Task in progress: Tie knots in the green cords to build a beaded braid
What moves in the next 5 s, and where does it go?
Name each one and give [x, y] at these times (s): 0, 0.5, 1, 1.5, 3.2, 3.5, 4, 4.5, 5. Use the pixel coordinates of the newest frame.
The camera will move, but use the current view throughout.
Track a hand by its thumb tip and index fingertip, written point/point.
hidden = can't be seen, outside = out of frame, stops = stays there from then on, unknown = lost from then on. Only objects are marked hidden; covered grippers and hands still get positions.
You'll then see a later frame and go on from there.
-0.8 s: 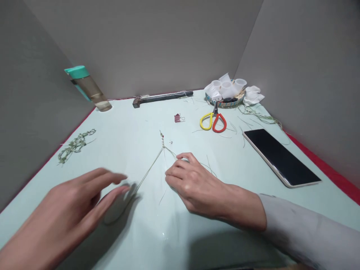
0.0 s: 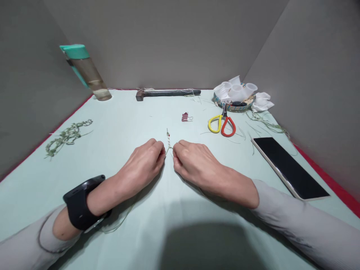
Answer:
left hand: [167, 157]/[163, 153] [170, 152]/[165, 153] stops
right hand: [173, 158]/[176, 158] [181, 157]/[184, 162] [174, 150]/[167, 154] [176, 161]/[179, 169] [164, 151]/[166, 146] [169, 150]/[167, 152] [178, 155]/[177, 159] [182, 151]/[183, 153] [185, 145]/[186, 148]

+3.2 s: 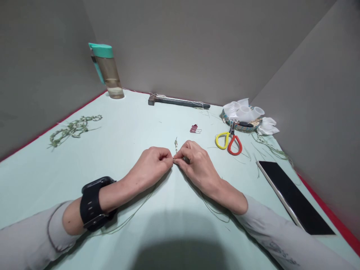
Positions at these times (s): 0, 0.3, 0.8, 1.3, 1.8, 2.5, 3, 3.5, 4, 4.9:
right hand: [171, 159]/[174, 155] [177, 159]/[174, 161] [187, 166]/[186, 170] [193, 163]/[194, 166] [195, 157]/[196, 160] [200, 148]/[200, 151] [185, 182]/[181, 192] [173, 151]/[173, 156] [174, 157]/[170, 161] [176, 159]/[174, 161]

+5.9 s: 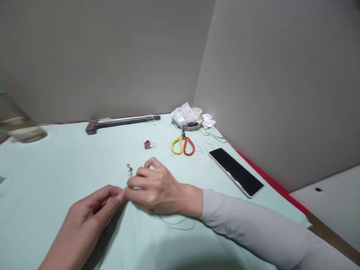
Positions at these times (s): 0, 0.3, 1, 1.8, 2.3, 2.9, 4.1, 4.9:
beaded braid with green cords: [130, 174] [127, 179] [126, 184] [127, 183] [129, 180] stops
left hand: [127, 189]/[124, 204] [126, 193]/[123, 208] [128, 195]/[124, 211] [128, 194]/[124, 209] [128, 195]/[126, 195] [124, 196]/[127, 198] [134, 181]/[131, 194] [132, 185]/[127, 199]
right hand: [128, 190]/[131, 192] [130, 194]/[129, 197] [136, 195]/[137, 200] [137, 196]/[132, 196] [138, 188]/[140, 196] [149, 165]/[150, 171] [154, 214]/[148, 226] [133, 198]/[134, 199]

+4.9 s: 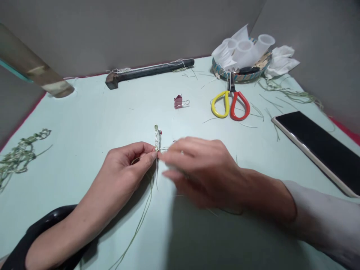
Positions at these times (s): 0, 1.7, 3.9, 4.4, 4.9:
beaded braid with green cords: [157, 143] [154, 131] [157, 142] [163, 144] [164, 144]
left hand: [161, 151]/[157, 167] [164, 150]/[159, 141] unknown

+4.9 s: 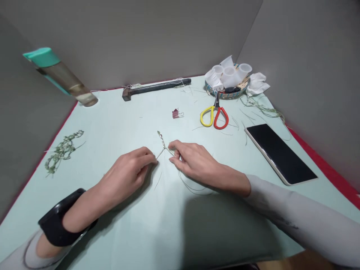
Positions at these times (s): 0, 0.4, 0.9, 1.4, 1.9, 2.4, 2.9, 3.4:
water bottle with teal lid: [65, 78] [65, 78] [65, 78] [65, 78] [65, 78] [65, 78] [65, 83] [65, 85]
left hand: [151, 162]/[157, 162] [163, 153]/[159, 155] [161, 149]/[158, 154] [166, 147]/[158, 158] [164, 145]/[160, 156] [151, 159]/[146, 155] [55, 72]/[44, 69] [63, 71]/[51, 70]
right hand: [168, 160]/[170, 151] [171, 155]/[172, 158] [176, 153]/[175, 159] [175, 152]/[175, 159] [177, 153]/[177, 161] [175, 154]/[176, 163] stops

